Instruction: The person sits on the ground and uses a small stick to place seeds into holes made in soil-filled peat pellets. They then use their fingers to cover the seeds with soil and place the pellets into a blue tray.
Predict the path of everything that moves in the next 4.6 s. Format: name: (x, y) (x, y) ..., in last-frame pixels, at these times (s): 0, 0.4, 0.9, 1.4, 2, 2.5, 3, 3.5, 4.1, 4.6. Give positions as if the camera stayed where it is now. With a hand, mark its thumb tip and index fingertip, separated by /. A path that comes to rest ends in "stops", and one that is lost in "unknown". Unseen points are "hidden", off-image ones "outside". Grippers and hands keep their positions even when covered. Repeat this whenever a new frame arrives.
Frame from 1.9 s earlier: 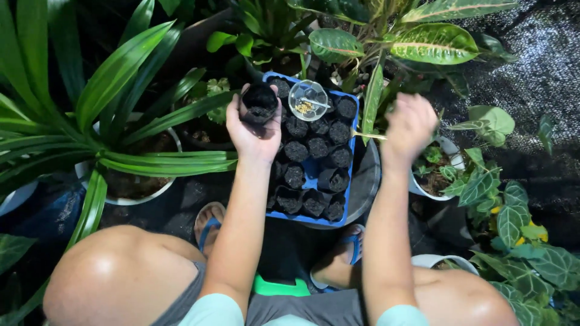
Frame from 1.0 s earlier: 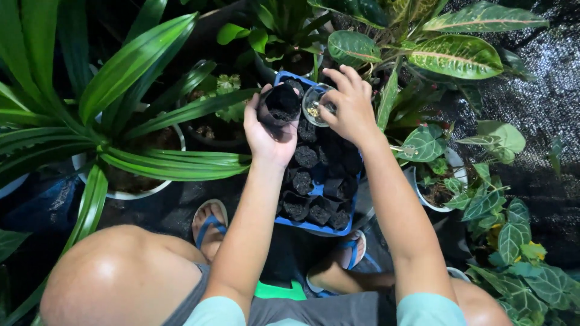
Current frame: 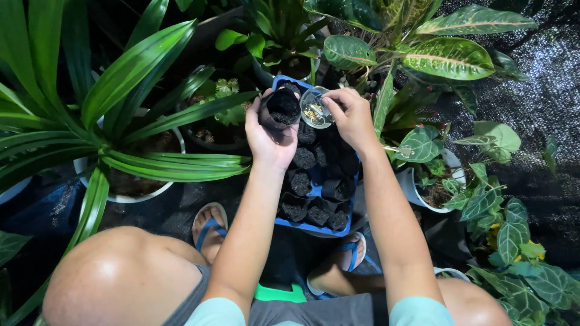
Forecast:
small black soil-filled seedling bag: (281, 109) (282, 108) (282, 109) (282, 111) (303, 121) (338, 146) (342, 151) (322, 142) (341, 165) (356, 164)
long gold metal spoon: (391, 149) (391, 149) (391, 149) (391, 149) (391, 149) (391, 149) (391, 149) (391, 149) (394, 166) (480, 176)
left hand: (256, 94)/(268, 87) (257, 94)/(269, 87) (257, 94)/(270, 88) (257, 95)/(270, 88) (279, 108)/(291, 102) (319, 125)/(331, 127) (323, 131)/(338, 130) (305, 121)/(320, 118) (331, 136)/(347, 131) (350, 132)/(368, 131)
right hand: (325, 101)/(322, 99) (324, 106)/(323, 98) (331, 101)/(335, 91) (332, 101)/(333, 91) (349, 111)/(351, 103) (361, 140)/(363, 132) (414, 129)/(419, 123) (393, 175)/(403, 162) (399, 158)/(392, 154) (471, 182)/(462, 175)

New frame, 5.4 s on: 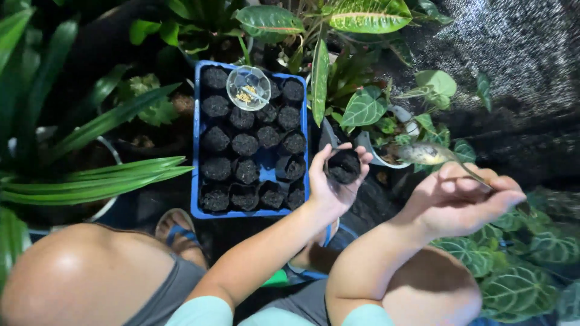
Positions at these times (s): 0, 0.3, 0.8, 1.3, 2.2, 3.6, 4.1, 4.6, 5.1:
small black soil-filled seedling bag: (343, 168) (339, 172) (334, 173) (335, 168) (325, 160) (277, 130) (248, 118) (253, 117) (267, 120)
long gold metal spoon: (460, 165) (427, 179) (410, 168) (398, 156) (398, 166) (379, 150) (323, 132) (340, 150) (311, 146)
left hand: (328, 147)/(345, 146) (320, 151)/(338, 149) (320, 149)/(340, 147) (319, 143)/(339, 140) (302, 138)/(323, 137) (249, 118)/(266, 116) (218, 104)/(245, 101) (231, 100)/(250, 102) (244, 107)/(264, 104)
right hand: (519, 209)/(498, 183) (502, 213)/(473, 194) (478, 202)/(447, 188) (465, 190)/(436, 180) (452, 169)/(422, 162) (425, 142)/(403, 140) (340, 126)/(330, 127) (346, 139)/(343, 143) (305, 147)/(306, 147)

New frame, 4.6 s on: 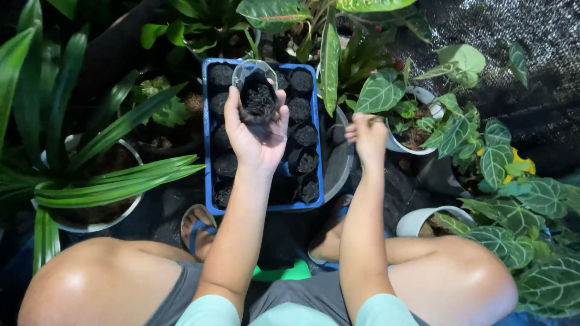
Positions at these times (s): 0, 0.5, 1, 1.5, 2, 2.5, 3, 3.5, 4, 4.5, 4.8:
small black soil-filled seedling bag: (257, 100) (273, 102) (283, 108) (267, 90) (260, 89) (273, 96) (275, 97) (303, 111) (307, 114) (292, 106) (296, 112)
long gold metal spoon: (353, 128) (321, 127) (328, 126) (336, 125) (344, 124) (344, 128) (346, 128) (382, 109) (342, 106) (347, 95) (352, 114)
left hand: (232, 83)/(253, 83) (247, 89)/(268, 84) (259, 89)/(282, 84) (240, 85)/(251, 86) (227, 78)/(245, 84) (242, 86)/(255, 77) (250, 92)/(259, 79) (280, 106)/(285, 92) (285, 110)/(285, 96) (268, 99)/(277, 85) (276, 103)/(285, 90)
right hand: (358, 116)/(355, 121) (315, 129)/(316, 129) (311, 142)/(309, 144) (316, 136)/(315, 142) (349, 119)/(343, 125) (357, 118)/(350, 122) (362, 118)/(354, 121) (413, 96)/(399, 101) (344, 107)/(339, 103) (366, 113)/(360, 105) (381, 117)/(367, 111)

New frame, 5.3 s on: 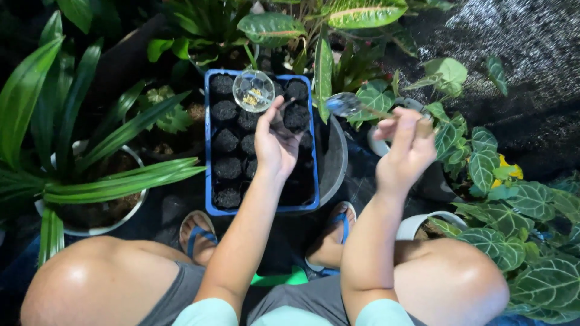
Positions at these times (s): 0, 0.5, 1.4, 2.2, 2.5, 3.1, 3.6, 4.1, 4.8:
small black soil-filled seedling bag: (294, 120) (280, 116) (285, 115) (281, 113) (281, 114) (280, 115) (298, 122) (296, 114) (294, 105)
long gold metal spoon: (376, 112) hidden hidden (343, 140) (345, 138) (349, 137) (361, 118) (321, 113) (335, 113)
left hand: (271, 108)/(279, 96) (258, 106)/(266, 94) (262, 105)/(271, 92) (260, 104)/(268, 91) (260, 104)/(268, 92) (260, 109)/(267, 96) (280, 120)/(281, 107) (277, 114)/(273, 102) (274, 100)/(282, 88)
right hand: (412, 114)/(397, 111) (318, 151)/(312, 146) (319, 156)/(318, 158) (359, 130)/(352, 133) (360, 130)/(353, 133) (367, 126)/(359, 130) (390, 108)/(378, 113) (325, 120)/(322, 114) (340, 128)/(343, 122)

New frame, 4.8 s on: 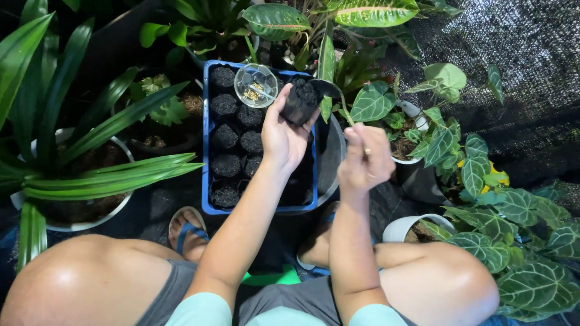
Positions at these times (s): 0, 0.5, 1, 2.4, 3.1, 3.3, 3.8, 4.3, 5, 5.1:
small black soil-filled seedling bag: (301, 101) (317, 119) (321, 124) (295, 106) (281, 102) (282, 102) (285, 100) (291, 106) (311, 111) (310, 105)
long gold metal spoon: (347, 113) (385, 125) (373, 122) hidden (331, 146) (347, 137) (351, 135) (361, 131) (358, 106) (348, 103)
left hand: (281, 95)/(288, 82) (295, 109)/(305, 97) (299, 112)/(310, 100) (265, 93)/(287, 90) (253, 88)/(269, 97) (255, 88)/(269, 97) (258, 88)/(272, 101) (267, 91)/(279, 88) (291, 102)/(299, 96) (289, 97)/(298, 92)
right hand: (351, 130)/(355, 124) (422, 132)/(415, 124) (400, 120)/(392, 117) (314, 160)/(306, 162) (342, 136)/(340, 141) (365, 129)/(358, 133) (369, 127)/(364, 131) (384, 123)/(375, 126) (377, 109)/(371, 108) (358, 109)/(351, 110)

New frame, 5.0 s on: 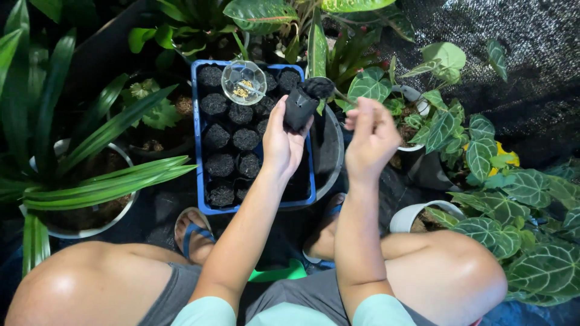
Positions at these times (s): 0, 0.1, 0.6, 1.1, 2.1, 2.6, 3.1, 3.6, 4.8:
small black soil-filled seedling bag: (301, 107) (299, 101) (297, 96) (309, 117) (265, 100) (265, 100) (264, 96) (263, 94) (302, 87)
long gold metal spoon: (346, 100) (335, 97) (328, 101) (389, 116) (351, 124) (340, 125) (344, 125) (338, 125) (350, 120)
left hand: (280, 100)/(288, 93) (276, 95)/(286, 89) (273, 87)/(285, 81) (286, 103)/(300, 97) (240, 86)/(255, 77) (241, 89)/(254, 86) (239, 87)/(250, 92) (237, 83)/(246, 94) (283, 104)/(285, 67)
right hand: (365, 101)/(359, 101) (345, 104)/(338, 104) (329, 123)/(335, 122) (443, 122)/(427, 115) (362, 114)/(362, 117) (356, 119)/(347, 119) (344, 121)/(348, 118) (351, 116)/(344, 111) (384, 115)/(372, 108)

